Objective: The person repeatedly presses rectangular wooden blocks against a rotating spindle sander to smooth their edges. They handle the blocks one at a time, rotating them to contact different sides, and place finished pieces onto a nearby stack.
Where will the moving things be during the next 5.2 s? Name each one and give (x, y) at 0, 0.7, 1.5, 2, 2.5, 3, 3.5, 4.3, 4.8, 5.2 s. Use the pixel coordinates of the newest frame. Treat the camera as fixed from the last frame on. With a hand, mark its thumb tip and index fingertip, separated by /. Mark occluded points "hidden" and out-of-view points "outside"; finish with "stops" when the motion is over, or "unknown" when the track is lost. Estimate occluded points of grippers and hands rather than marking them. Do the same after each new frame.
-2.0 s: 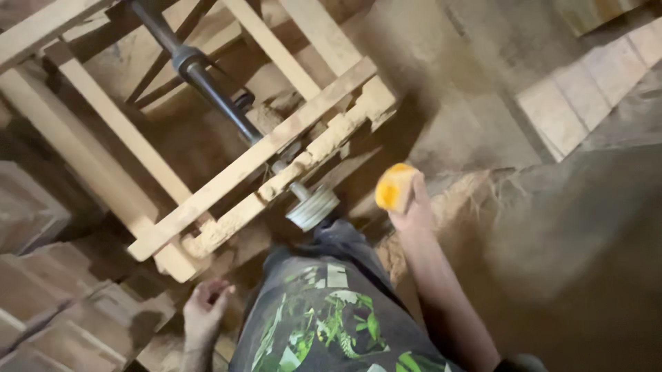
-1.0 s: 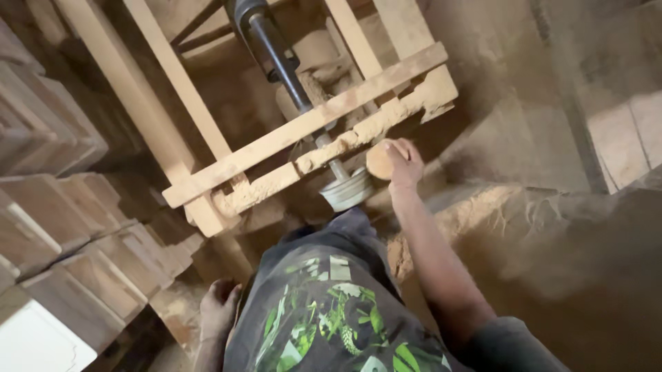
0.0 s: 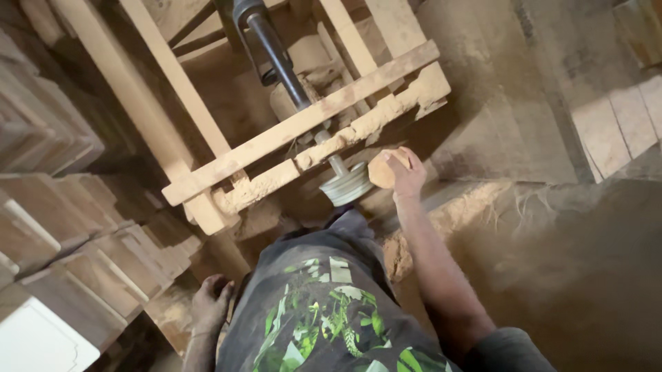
orange-yellow wax lump: (385, 169) (360, 158) (369, 169) (600, 149) hidden hidden hidden hidden hidden hidden
white-faced wooden block: hidden hidden hidden hidden outside outside outside (346, 204) (293, 253) (334, 286)
left hand: (232, 283)/(222, 276) (228, 290)/(222, 287) (238, 279)/(231, 275) (251, 258)/(245, 251) outside outside (111, 312)/(87, 255) (298, 210)/(302, 191) (246, 231)/(261, 220) (323, 274)/(290, 206)
right hand: (388, 156)/(399, 148) (367, 148)/(377, 140) (368, 165)/(378, 157) (649, 139)/(659, 135) unknown

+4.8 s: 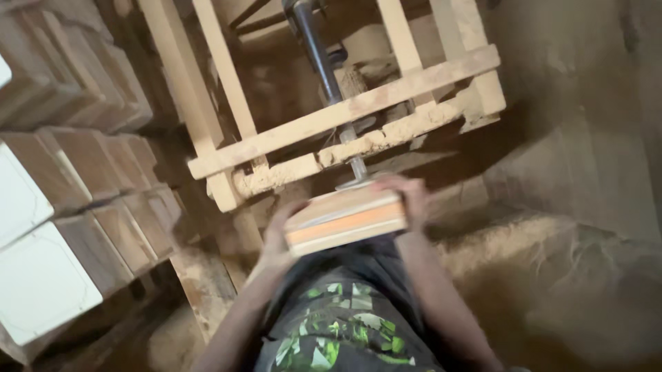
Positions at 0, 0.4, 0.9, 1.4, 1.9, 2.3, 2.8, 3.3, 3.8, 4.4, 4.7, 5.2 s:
white-faced wooden block: (345, 219) (385, 222) (411, 206) (376, 228) (427, 223) (451, 199) (408, 202) (400, 202) (449, 187) (381, 237) (321, 221) (592, 163)
left hand: (303, 204)/(316, 199) (369, 240)/(351, 179) (372, 206)/(372, 189) (340, 201)/(357, 195) (377, 257)/(368, 185) (396, 203)/(398, 182) (343, 192)/(356, 189) (341, 253)/(316, 168) (398, 186)/(402, 168) (322, 240)/(315, 221) (340, 237)/(331, 213) (538, 207)/(536, 180)
right hand: (412, 182)/(389, 185) (480, 182)/(428, 177) (467, 167)/(423, 166) (428, 196)/(405, 191) (460, 190)/(435, 178) (558, 181)/(494, 180) (460, 189)/(420, 186) (475, 178)/(433, 182) (521, 152)/(479, 157) (433, 201)/(405, 197) (371, 185)/(356, 183) (577, 219)/(567, 203)

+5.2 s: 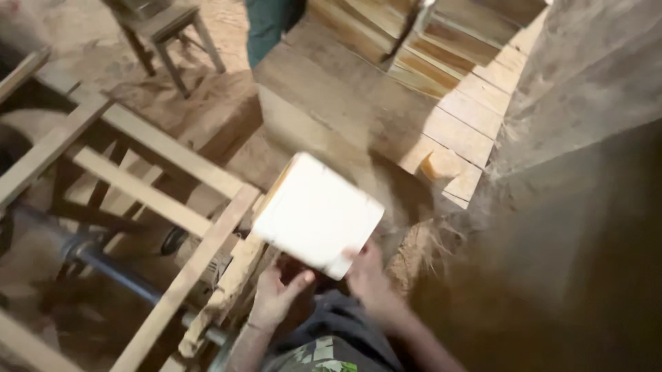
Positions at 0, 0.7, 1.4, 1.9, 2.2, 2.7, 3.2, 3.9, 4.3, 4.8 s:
white-faced wooden block: (317, 215) (343, 123) stops
white-faced wooden block: hidden hidden outside outside (218, 350) (204, 364) outside outside outside outside
left hand: (305, 278)/(295, 256) outside outside outside (200, 343)/(214, 328) outside/(216, 355) outside outside/(212, 354) outside/(187, 369) outside
right hand: (350, 249)/(344, 238) (239, 280)/(238, 268) outside (189, 311)/(173, 314) (291, 229)/(268, 263) (248, 280)/(230, 311) (240, 304)/(225, 317) (225, 314)/(224, 315) (206, 339)/(203, 353) (250, 270)/(215, 293)

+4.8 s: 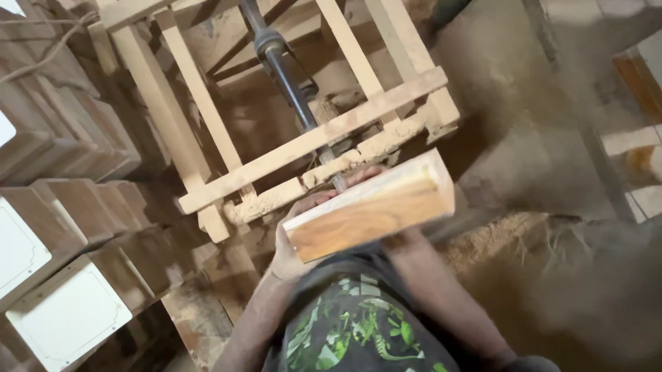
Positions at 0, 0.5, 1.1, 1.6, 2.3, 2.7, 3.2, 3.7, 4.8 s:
white-faced wooden block: (369, 208) (334, 212) (291, 226) (354, 216) (310, 229) (300, 213) (479, 136) (650, 61) (650, 61)
white-faced wooden block: (26, 240) (26, 240) (26, 240) (26, 240) hidden hidden hidden hidden (101, 203)
left hand: (331, 246)/(320, 191) (304, 227)/(299, 200) (263, 237)/(254, 211) (316, 213)/(322, 182) (276, 210)/(291, 203) (291, 230)/(287, 208) (448, 191)/(440, 177) (288, 226)/(277, 212) (31, 261)/(28, 253)
right hand: (440, 153)/(399, 150) (386, 164)/(364, 178) (349, 168)/(323, 181) (417, 161)/(376, 165) (334, 183)/(323, 174) (346, 164)/(331, 169) (480, 188)/(484, 179) (626, 124)/(621, 124) (96, 211)/(111, 194)

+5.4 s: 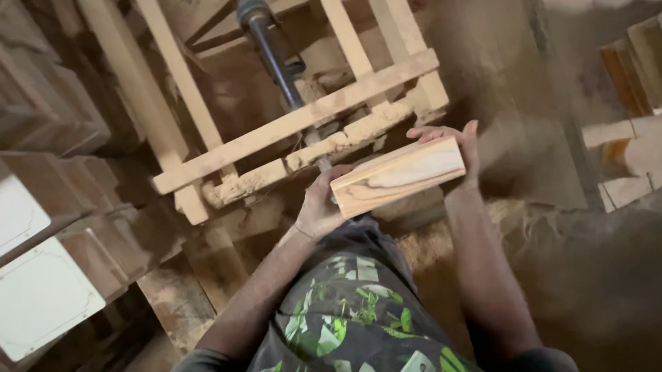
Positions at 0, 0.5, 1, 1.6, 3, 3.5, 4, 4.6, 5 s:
white-faced wooden block: (398, 177) (289, 214) (256, 218) (335, 177) (301, 191) (365, 177) (358, 172) (305, 209) (362, 172)
left hand: (344, 191)/(348, 173) (277, 238)/(260, 206) (260, 241)/(254, 221) (327, 198)/(321, 168) (277, 235)/(249, 173) (325, 193)/(317, 166) (319, 219)/(306, 183) (274, 242)/(256, 179) (313, 172)/(327, 164)
right hand: (473, 126)/(426, 141) (335, 177)/(321, 184) (326, 175)/(311, 179) (444, 136)/(392, 141) (385, 155)/(347, 170) (437, 143)/(393, 159) (390, 157)/(373, 160) (375, 156)/(350, 160) (434, 133)/(390, 144)

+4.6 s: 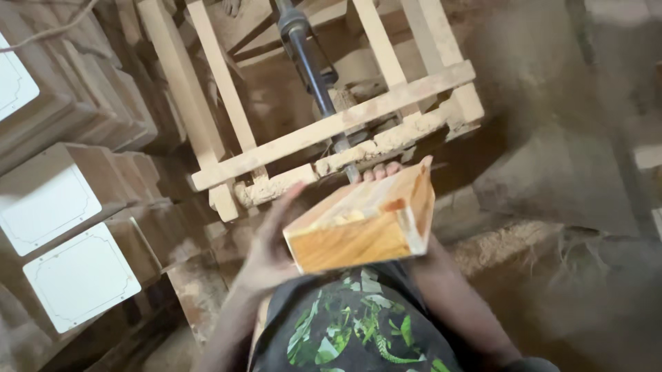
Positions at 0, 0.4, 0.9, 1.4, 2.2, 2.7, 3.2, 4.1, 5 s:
white-faced wooden block: (360, 222) (411, 187) (341, 210) (333, 223) outside hidden hidden hidden hidden
white-faced wooden block: (82, 276) (82, 276) (82, 276) (82, 276) (82, 276) (82, 276) (97, 297) (458, 223) (388, 240)
left hand: (321, 251)/(305, 185) (355, 179)/(369, 172) (320, 197)/(329, 186) (321, 235)/(307, 205) (425, 205)/(417, 188) (115, 263)/(81, 269) (112, 306)/(103, 309) (389, 215)/(393, 203) (359, 321)/(295, 261)
right hand: (421, 167)/(395, 170) (488, 147)/(438, 156) (385, 177)/(363, 179) (361, 181)/(352, 173) outside (341, 139)/(331, 144) (137, 264)/(149, 247) (524, 187)/(473, 194) (430, 192)/(408, 196)

